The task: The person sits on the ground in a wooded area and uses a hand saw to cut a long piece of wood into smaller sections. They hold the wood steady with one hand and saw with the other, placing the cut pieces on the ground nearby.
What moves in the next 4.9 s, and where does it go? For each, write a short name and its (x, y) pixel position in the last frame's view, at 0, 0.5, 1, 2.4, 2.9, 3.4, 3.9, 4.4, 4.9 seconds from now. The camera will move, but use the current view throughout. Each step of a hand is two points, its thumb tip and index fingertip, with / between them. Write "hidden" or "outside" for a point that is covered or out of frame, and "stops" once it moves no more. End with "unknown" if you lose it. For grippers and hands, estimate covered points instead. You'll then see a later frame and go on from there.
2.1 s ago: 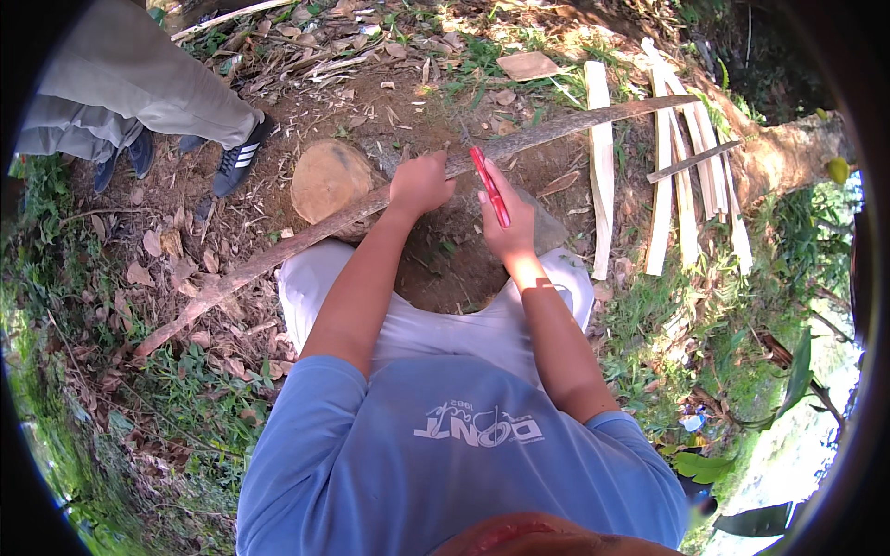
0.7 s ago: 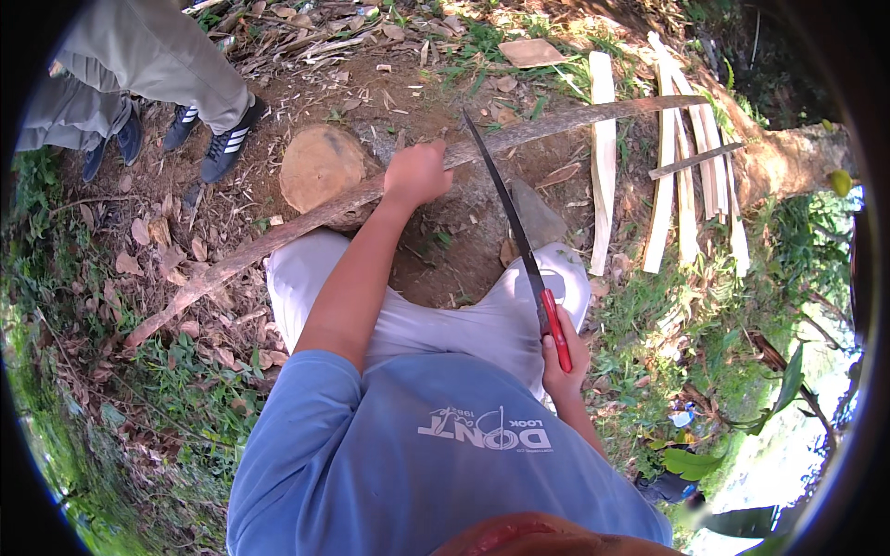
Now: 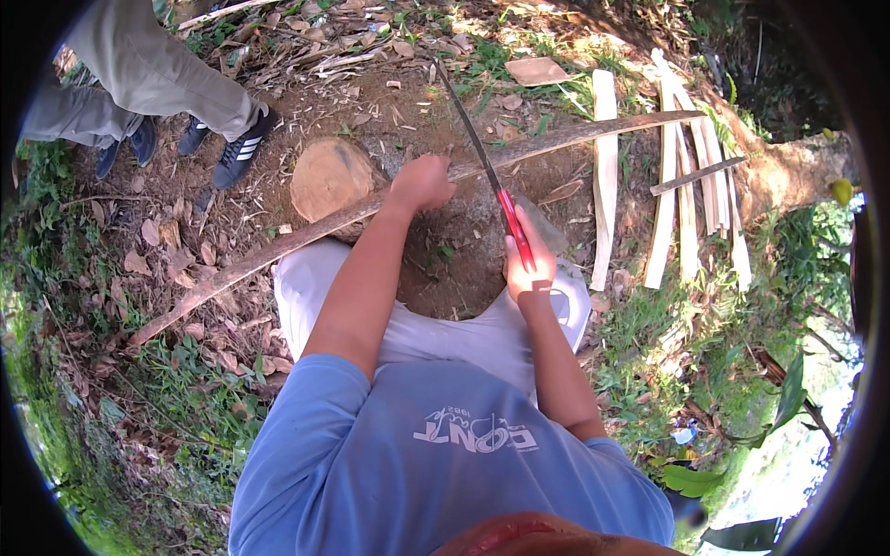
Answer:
red-handled pruning saw: (491, 174) (515, 228) (485, 157) (524, 267) (527, 281) (489, 178) (539, 297) (490, 159) (523, 273)
right hand: (508, 241)/(519, 211) (535, 300)/(545, 269) (503, 219)/(514, 190) (543, 355)/(557, 324) (536, 357)/(554, 323) (492, 231)/(507, 199) (537, 359)/(550, 328) (496, 209)/(506, 179) (540, 349)/(549, 318)

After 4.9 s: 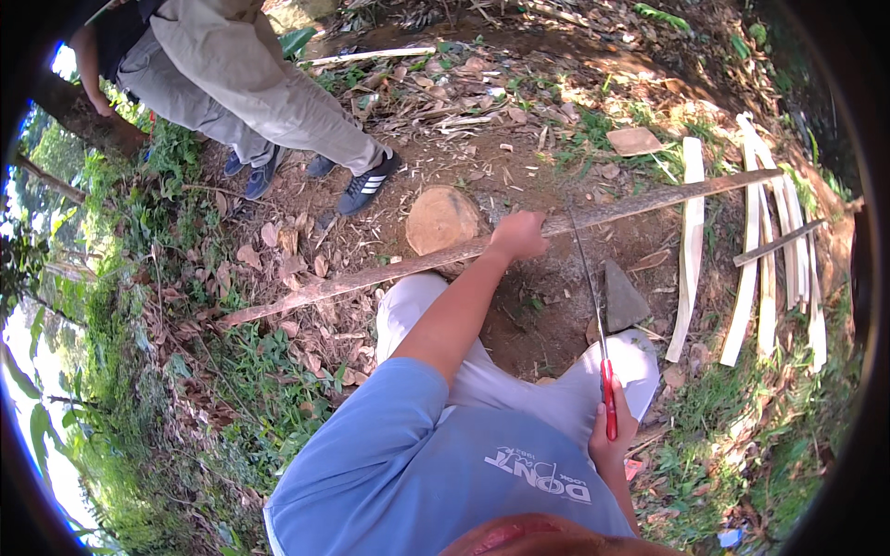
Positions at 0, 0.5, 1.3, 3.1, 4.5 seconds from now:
red-handled pruning saw: (599, 327) (579, 213) (574, 216) (570, 198) (600, 309)
right hand: (602, 403)/(615, 374) (590, 267)/(598, 240) (589, 265)/(598, 238) (583, 236)/(592, 213) (601, 387)/(615, 363)

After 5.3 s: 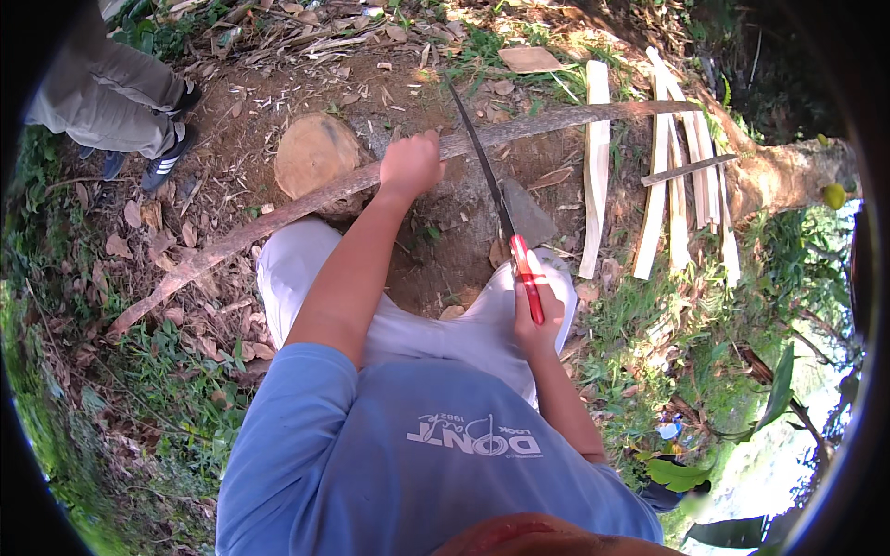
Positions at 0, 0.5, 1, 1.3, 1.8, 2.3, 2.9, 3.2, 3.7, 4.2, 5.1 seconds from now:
red-handled pruning saw: (502, 211) (477, 132) (501, 207) (513, 233) (466, 109) (473, 112) (472, 124) (476, 121) (481, 123) (474, 121) (490, 174)
right hand: (519, 289)/(531, 258) (495, 180)/(505, 151) (515, 287)/(526, 257) (532, 311)/(542, 279) (475, 142)/(484, 116) (488, 161)/(494, 134) (485, 180)/(494, 151) (492, 181)/(502, 154) (495, 182)/(507, 156) (494, 180)/(504, 152) (503, 239)/(515, 212)

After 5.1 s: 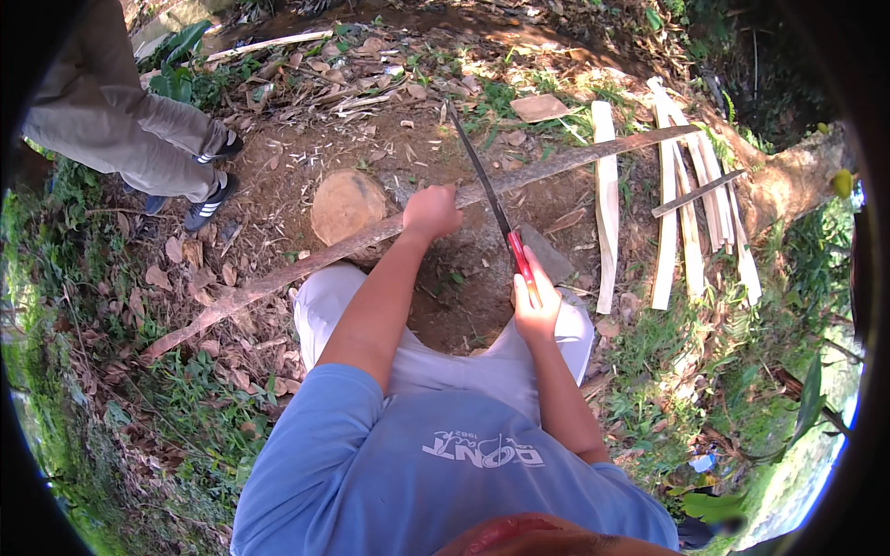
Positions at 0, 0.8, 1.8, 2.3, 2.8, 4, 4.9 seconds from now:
red-handled pruning saw: (502, 220) (515, 251) (516, 248) (527, 241) (525, 246) (467, 146) (518, 271)
left hand: (457, 213)/(447, 199) (478, 207)/(453, 192) (474, 211)/(452, 198) (467, 212)/(451, 197) (464, 212)/(448, 198) stops
right hand: (518, 279)/(527, 253) (543, 329)/(548, 301) (542, 314)/(550, 286) (557, 305)/(567, 270) (548, 313)/(554, 283) (478, 181)/(482, 159) (539, 341)/(547, 306)

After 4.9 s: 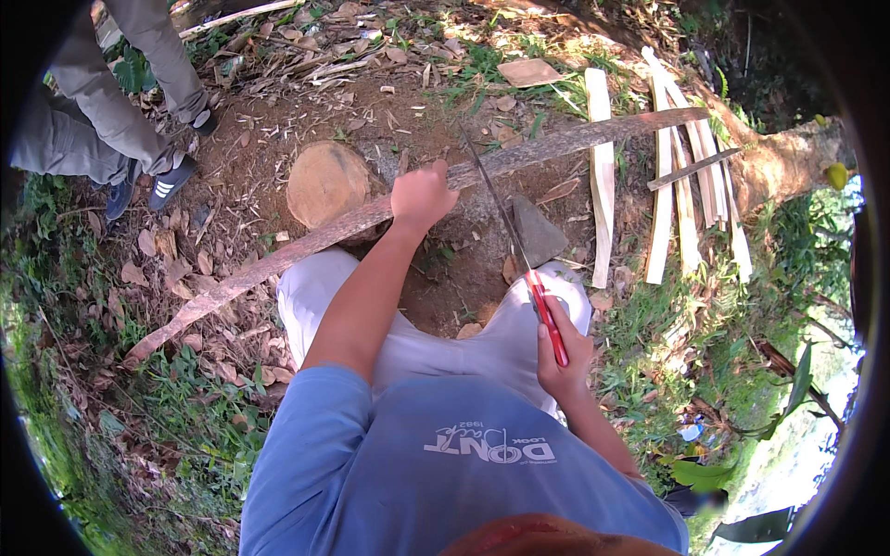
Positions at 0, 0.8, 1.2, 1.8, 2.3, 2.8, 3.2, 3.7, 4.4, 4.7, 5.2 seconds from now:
red-handled pruning saw: (519, 250) (516, 254) (533, 268) (529, 277) (534, 247) (532, 232) (524, 225) (486, 141) (510, 203) (481, 144) (521, 231)
long bark-covered wood strip: (378, 210) (376, 209) (372, 203) (369, 209) (361, 176) (364, 186) stops
left hand: (451, 189)/(438, 177) (450, 190)/(436, 178) (451, 188)/(435, 173) (445, 191)/(434, 175) (436, 155)/(425, 141) (436, 161)/(426, 150) stops
right hand: (542, 325)/(550, 289) (540, 333)/(548, 302) (557, 341)/(567, 312) (552, 355)/(563, 325) (542, 319)/(554, 288) (554, 300)/(565, 266) (548, 299)/(556, 266) (506, 192)/(512, 164) (535, 263)/(540, 231) (505, 199)/(512, 170) (542, 296)/(549, 264)

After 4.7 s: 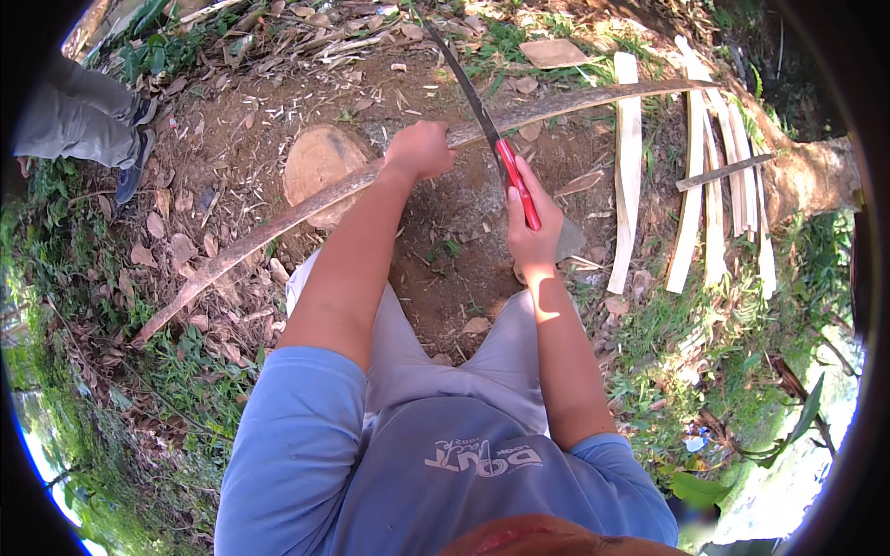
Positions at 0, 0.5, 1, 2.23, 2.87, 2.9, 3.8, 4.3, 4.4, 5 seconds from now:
red-handled pruning saw: (491, 132) (531, 232) (516, 198) (541, 268) (497, 152) (503, 169) (489, 127) (500, 143) (504, 167) (524, 187)
left hand: (453, 154)/(442, 142) (449, 153)/(439, 140) (449, 149)/(439, 137) (449, 154)/(440, 141) (449, 152)/(442, 139) (450, 153)/(442, 140) (454, 152)/(442, 133) (457, 142)/(447, 135) (455, 141)/(446, 136) (460, 131)/(447, 129)
right hand: (516, 195)/(524, 163) (548, 306)/(559, 272) (537, 273)/(546, 242) (568, 360)/(579, 328) (518, 223)/(528, 188) (524, 245)/(533, 210) (509, 186)/(518, 156) (517, 205)/(527, 173) (524, 235)/(536, 200) (549, 262)/(561, 222)

